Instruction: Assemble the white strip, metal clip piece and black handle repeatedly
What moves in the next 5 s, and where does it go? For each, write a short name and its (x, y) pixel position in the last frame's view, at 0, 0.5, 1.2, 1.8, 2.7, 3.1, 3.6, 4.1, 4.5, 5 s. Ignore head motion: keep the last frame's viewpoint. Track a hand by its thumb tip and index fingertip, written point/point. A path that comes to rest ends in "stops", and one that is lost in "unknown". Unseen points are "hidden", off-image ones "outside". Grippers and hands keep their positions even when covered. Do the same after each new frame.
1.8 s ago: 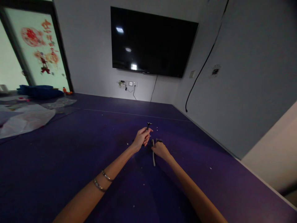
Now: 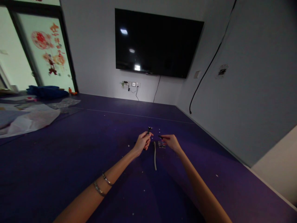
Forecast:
black and silver razor handle: (148, 132) (154, 140) (153, 140) (153, 140) (150, 137) (152, 143) (150, 150) stops
small black razor cartridge: (137, 143) (137, 143) (137, 143) (137, 143) (137, 143) (137, 143) (137, 143) (137, 143) (137, 143) (148, 138)
black and metal razor cartridge: (161, 137) (157, 132) (154, 133) (154, 133) (151, 125) (151, 133) (150, 142) (150, 143) (150, 143) hidden
left hand: (151, 134)/(153, 136) (157, 143)/(155, 142) (157, 143)/(153, 143) (157, 144)/(153, 143) (152, 132)/(154, 131) (143, 133)/(143, 129) (136, 143)/(137, 141) (134, 143)/(135, 143) (134, 142)/(135, 142) (145, 139)/(147, 139)
right hand: (164, 139)/(160, 136) (160, 134)/(157, 132) (159, 134)/(155, 132) (159, 134)/(155, 134) (151, 140)/(149, 142) (152, 141)/(153, 147) (149, 150)/(152, 152) (152, 147)/(154, 150) (160, 140)/(161, 143) (158, 138)/(156, 138)

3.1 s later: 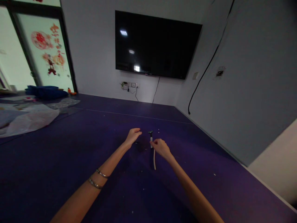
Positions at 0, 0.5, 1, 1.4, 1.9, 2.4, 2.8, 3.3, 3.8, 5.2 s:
black and silver razor handle: (151, 142) (149, 150) stops
small black razor cartridge: (136, 143) (136, 143) (137, 143) (136, 142) (147, 138) (153, 139) (158, 138) (163, 142) (163, 143) hidden
black and metal razor cartridge: (150, 133) (149, 142) (149, 142) (149, 143) hidden hidden hidden hidden hidden hidden
left hand: (142, 133)/(142, 129) (136, 143)/(136, 141) (134, 143)/(135, 143) (133, 142)/(134, 142) (144, 139)/(146, 139) (149, 140)/(150, 141) (153, 141)/(154, 135) (160, 147)/(160, 140) (160, 147)/(160, 141) (158, 138)/(157, 135)
right hand: (151, 141)/(152, 146) (149, 150)/(151, 152) (151, 147)/(153, 150) (159, 140)/(160, 143) (157, 138)/(155, 138) (155, 140)/(154, 140) (161, 139)/(160, 139) (166, 142)/(164, 142) (165, 142)/(163, 143) (169, 143)/(167, 141)

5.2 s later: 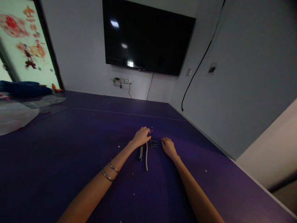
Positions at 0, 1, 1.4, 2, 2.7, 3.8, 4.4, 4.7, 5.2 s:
white strip: (147, 156) (147, 156) (147, 156) (147, 156) (147, 154) (166, 148) (197, 156) (196, 157) (201, 165)
black and silver razor handle: (141, 153) (142, 149) (142, 144) (157, 144) (187, 154) hidden (192, 160) stops
small tray of metal razor cartridges: (154, 144) (154, 144) (154, 144) (154, 144) (154, 144) (154, 144) (153, 143) (154, 144) (160, 147)
black and metal razor cartridge: hidden hidden (141, 134) (156, 132) (181, 144) hidden (181, 145) stops
left hand: (150, 137)/(150, 134) (143, 152)/(141, 152) (143, 146)/(140, 149) (151, 152)/(147, 152) (149, 155)/(146, 155) (163, 151)/(157, 150) (152, 146)/(152, 138) (153, 146)/(154, 139) (159, 151)/(160, 138)
right hand: (163, 141)/(161, 140) (164, 142)/(161, 140) (154, 137)/(153, 136) (157, 141)/(157, 139) (187, 152)/(184, 152) (164, 141)/(164, 139) (193, 150)/(192, 152) (191, 151)/(190, 153) (176, 151)/(174, 141)

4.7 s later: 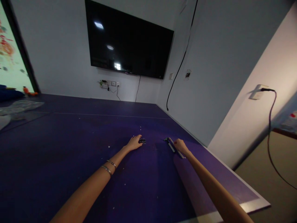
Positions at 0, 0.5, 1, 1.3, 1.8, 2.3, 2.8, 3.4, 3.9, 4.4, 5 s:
small tray of metal razor cartridges: (142, 141) (147, 143) (154, 144) (178, 139) (179, 142) (179, 145) stops
left hand: (142, 143)/(143, 137) (147, 147)/(147, 135) (151, 149)/(149, 138) (139, 146)/(138, 141) (136, 147)/(137, 142) (133, 147)/(133, 142) (111, 143)/(112, 139) (104, 145)/(104, 142) stops
right hand: (174, 145)/(174, 147) (161, 145)/(159, 137) (158, 148)/(153, 140) (181, 143)/(176, 138) unknown

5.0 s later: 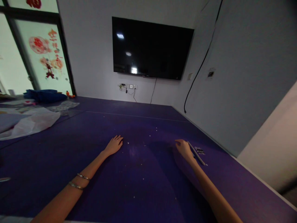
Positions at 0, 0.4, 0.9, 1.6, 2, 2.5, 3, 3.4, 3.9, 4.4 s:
white strip: (197, 154) (197, 154) (197, 154) (197, 154) (197, 154) (197, 154) (197, 154) (197, 154) (193, 148) (193, 150)
black and silver razor handle: (189, 149) (188, 148) (189, 149) (170, 140) (156, 139) (144, 141) (141, 143) (141, 144) (141, 141) (141, 140)
black and metal razor cartridge: (184, 143) (184, 143) (184, 143) (165, 133) (152, 135) (144, 134) (143, 134) stops
left hand: (122, 142)/(123, 138) (122, 142)/(123, 138) (122, 142)/(123, 138) (152, 140)/(152, 143) (160, 138)/(159, 146) (146, 138)/(144, 142) (143, 139)/(141, 140) (144, 140)/(141, 141) (142, 146)/(139, 147) (144, 144)/(140, 147)
right hand: (178, 144)/(175, 141) (189, 149)/(190, 150) (192, 154)/(189, 153) (172, 143)/(170, 145) (160, 145)/(157, 145) (172, 148)/(169, 149) (192, 155)/(190, 157) (195, 154)/(193, 155) (196, 155)/(196, 154) (197, 155)/(196, 154)

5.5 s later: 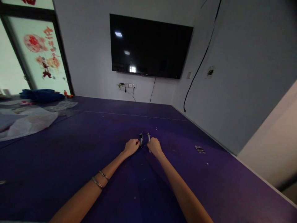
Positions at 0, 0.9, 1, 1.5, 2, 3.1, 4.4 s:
small tray of metal razor cartridges: (200, 149) (200, 149) (200, 149) (200, 149) (200, 148) (155, 140) (155, 140)
left hand: (139, 142)/(139, 146) (136, 139)/(137, 140) (137, 140)/(137, 140) (137, 142)/(138, 141) (136, 143)/(138, 141) (138, 143)/(139, 143) (129, 139)/(129, 136)
right hand: (149, 144)/(150, 143) (180, 143)/(180, 140) (189, 146)/(191, 142) (199, 150)/(202, 145) (198, 149)/(199, 147) (153, 141)/(155, 139) (168, 144)/(166, 141)

